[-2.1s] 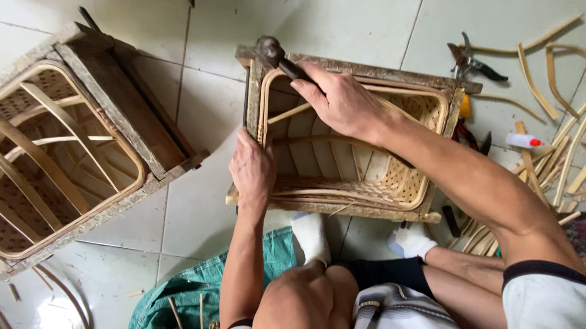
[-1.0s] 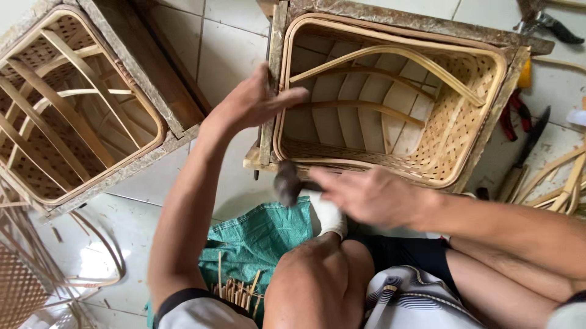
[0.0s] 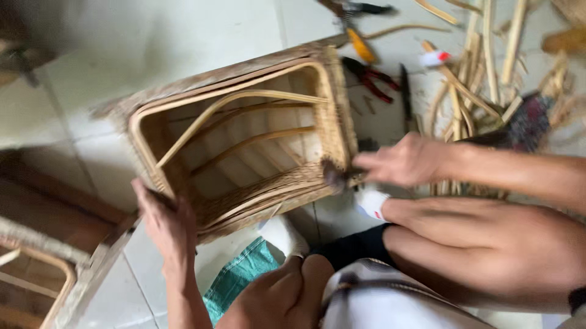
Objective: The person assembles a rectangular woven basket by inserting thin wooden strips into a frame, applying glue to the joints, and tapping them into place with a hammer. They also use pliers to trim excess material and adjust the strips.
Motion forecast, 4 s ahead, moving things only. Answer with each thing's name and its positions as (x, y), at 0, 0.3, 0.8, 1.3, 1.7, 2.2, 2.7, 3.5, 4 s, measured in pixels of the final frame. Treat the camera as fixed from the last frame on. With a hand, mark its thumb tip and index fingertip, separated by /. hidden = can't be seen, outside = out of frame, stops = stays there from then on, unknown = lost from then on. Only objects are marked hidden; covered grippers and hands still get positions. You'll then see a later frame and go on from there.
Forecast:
dark-handled hammer: (357, 170) (388, 136) (392, 104) (402, 126) (367, 122) (379, 136) stops
red-handled pliers: (368, 78) (368, 78) (368, 78) (368, 78) (368, 78) (354, 66) (368, 55) (207, 189) (221, 190)
left hand: (184, 192)/(141, 173) (299, 213)/(292, 174) (293, 211)/(291, 181) (292, 214)/(291, 179) (229, 234)/(231, 236) (201, 216)/(209, 225) (210, 207)/(216, 210) (223, 202)/(229, 210) (227, 205)/(235, 215)
right hand: (373, 181)/(358, 173) (380, 152)/(372, 137) (371, 128)/(364, 119) (376, 144)/(378, 130) (366, 139)/(365, 131) (357, 90)/(362, 56) (376, 70)/(384, 58) (245, 176)/(235, 170) (255, 182)/(242, 172)

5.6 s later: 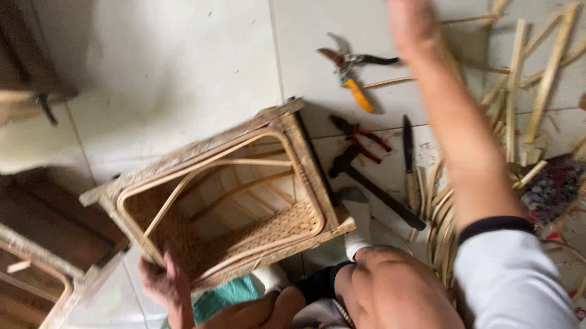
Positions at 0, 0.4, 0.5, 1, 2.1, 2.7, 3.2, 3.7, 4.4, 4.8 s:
long curved wooden strip: hidden (304, 171) (156, 179) (150, 202) (177, 208) (232, 201) stops
short wooden strip: (389, 81) (389, 81) (389, 81) (389, 81) (389, 81) (418, 90) (326, 150) (302, 153) stops
left hand: (167, 247)/(155, 251) (166, 232)/(145, 230) (168, 224)/(141, 223) (167, 224)/(136, 219) (167, 231)/(156, 219) (164, 238)/(132, 235) (263, 247)/(269, 224) (286, 248)/(286, 223) (291, 251)/(288, 227) (237, 121)/(234, 98)

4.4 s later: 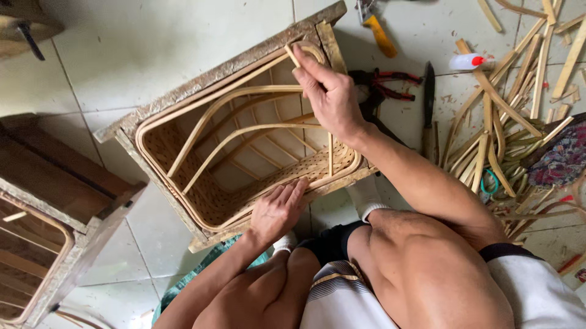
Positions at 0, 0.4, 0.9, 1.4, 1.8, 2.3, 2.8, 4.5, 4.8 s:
long curved wooden strip: (245, 131) (245, 131) (245, 131) (297, 139) (290, 166) (240, 135) outside hidden hidden
short wooden strip: (319, 101) (316, 99) (484, 49) (390, 86) stops
wide bent wooden strip: (494, 94) (494, 94) (494, 94) (494, 94) (494, 94) (494, 94) (499, 110) (529, 1) (442, 31)
left hand: (305, 205)/(303, 179) (246, 63)/(244, 32) (235, 105)/(211, 78) (227, 191)/(217, 173) (252, 176)/(254, 149) (196, 175)/(194, 178) (262, 79)/(259, 70) (131, 209)/(112, 198) (162, 224)/(138, 217)
right hand: (299, 77)/(294, 54) (291, 89)/(284, 68) (494, 54)/(503, 33) (317, 144)/(312, 134) (306, 163)/(314, 162) (498, 118)/(500, 109) (479, 84)/(485, 71) outside outside

